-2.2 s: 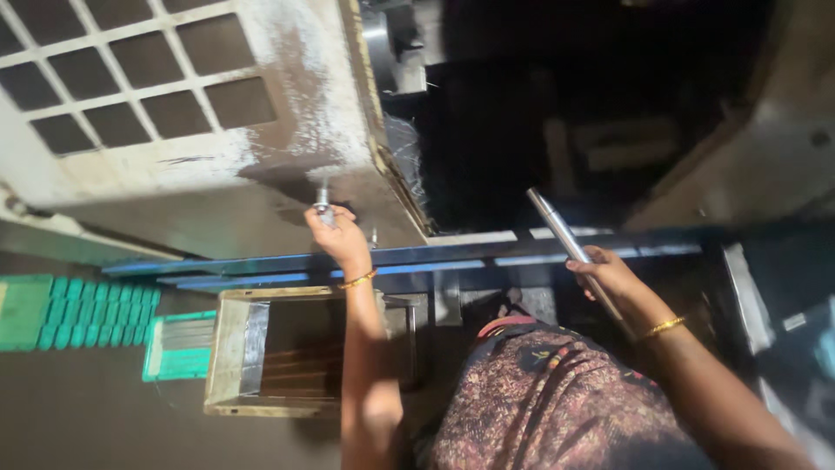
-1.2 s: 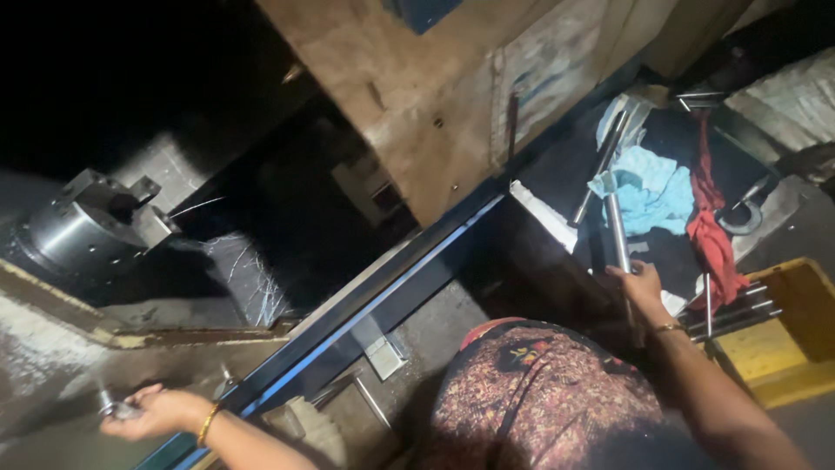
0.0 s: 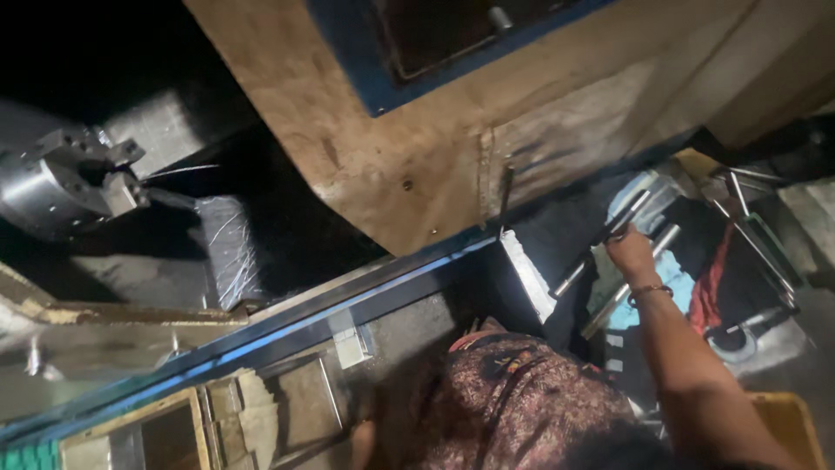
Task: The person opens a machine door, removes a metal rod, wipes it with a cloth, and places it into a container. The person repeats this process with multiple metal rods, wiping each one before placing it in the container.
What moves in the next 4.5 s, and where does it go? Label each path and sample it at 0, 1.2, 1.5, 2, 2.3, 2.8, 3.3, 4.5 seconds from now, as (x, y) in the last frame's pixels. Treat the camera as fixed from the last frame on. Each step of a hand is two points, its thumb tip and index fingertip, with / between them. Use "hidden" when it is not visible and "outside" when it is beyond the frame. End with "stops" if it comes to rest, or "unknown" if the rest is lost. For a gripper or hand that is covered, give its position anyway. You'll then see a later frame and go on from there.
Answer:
dark metal rod with shiny ends: (601, 243) (603, 300) (582, 327) (483, 350) (396, 330) (262, 188) (189, 132) (167, 103)
left hand: (383, 390)/(374, 369) (378, 375)/(380, 369) (357, 417)/(369, 418) (333, 430)/(337, 427) (249, 393)/(254, 378) (111, 346)/(64, 328) (102, 352)/(77, 344) (108, 355)/(93, 345)
right hand: (606, 230)/(616, 225) (584, 287)/(594, 289) (572, 295)/(581, 291) (481, 328)/(482, 321) (405, 308)/(404, 299) (283, 176)/(281, 162) (227, 130)/(228, 119) (204, 101)/(213, 98)

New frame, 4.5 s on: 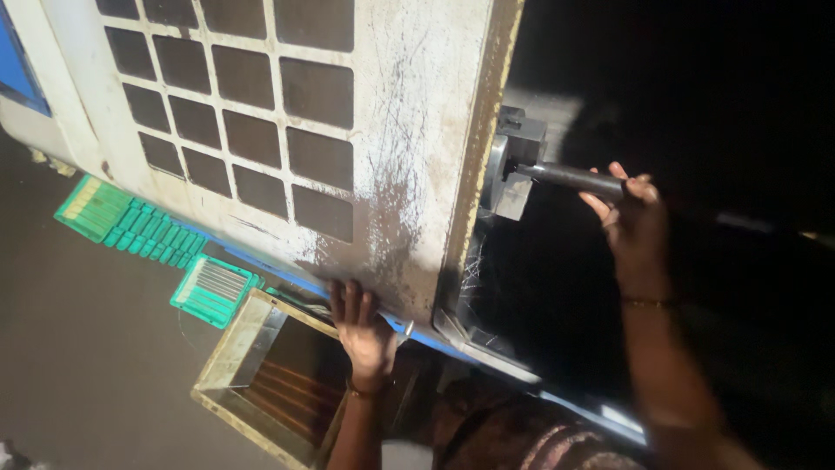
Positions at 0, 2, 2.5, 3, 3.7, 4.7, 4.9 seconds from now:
dark metal rod with shiny ends: (652, 198) (538, 245) (538, 245) (538, 245) (538, 245) (538, 245) hidden
sliding machine door with grid window: (287, 163) (287, 163) (287, 163) (287, 163) (281, 181) (378, 205) (439, 222)
left hand: (368, 304)/(369, 291) (337, 297)/(330, 265) (335, 294)/(327, 264) (339, 290)/(330, 267) (347, 271)/(336, 253) (438, 307)/(435, 291) (490, 326)/(488, 307)
right hand: (632, 185)/(636, 185) outside (834, 358)/outside (817, 350)/outside outside unknown

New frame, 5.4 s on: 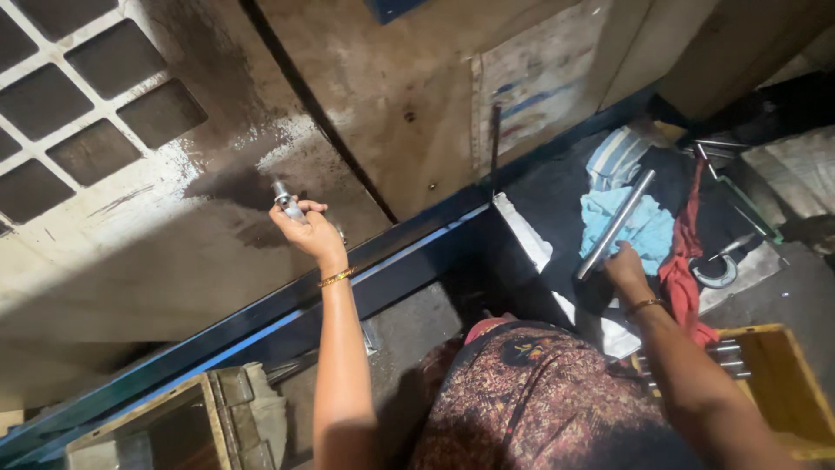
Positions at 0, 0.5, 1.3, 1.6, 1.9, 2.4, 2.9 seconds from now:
shiny steel rod: (616, 225) (612, 230) (648, 227) (617, 223) (543, 266) (529, 257) (517, 262)
sliding machine door with grid window: (170, 163) (161, 174) (155, 201) stops
light blue cloth: (626, 228) (626, 228) (616, 222) (579, 222) (519, 236) (423, 247) (404, 302)
left hand: (311, 213)/(288, 198) (307, 213)/(291, 205) (375, 252)/(336, 252) (515, 273)/(500, 251) (486, 240)/(521, 235) (391, 251)/(425, 236) (374, 280)/(409, 260)
right hand: (596, 250)/(614, 237) (573, 253)/(614, 245) (646, 240)/(636, 234) (632, 260)/(612, 235) (565, 303)/(547, 257) (559, 297)/(540, 244) (551, 300)/(529, 249)

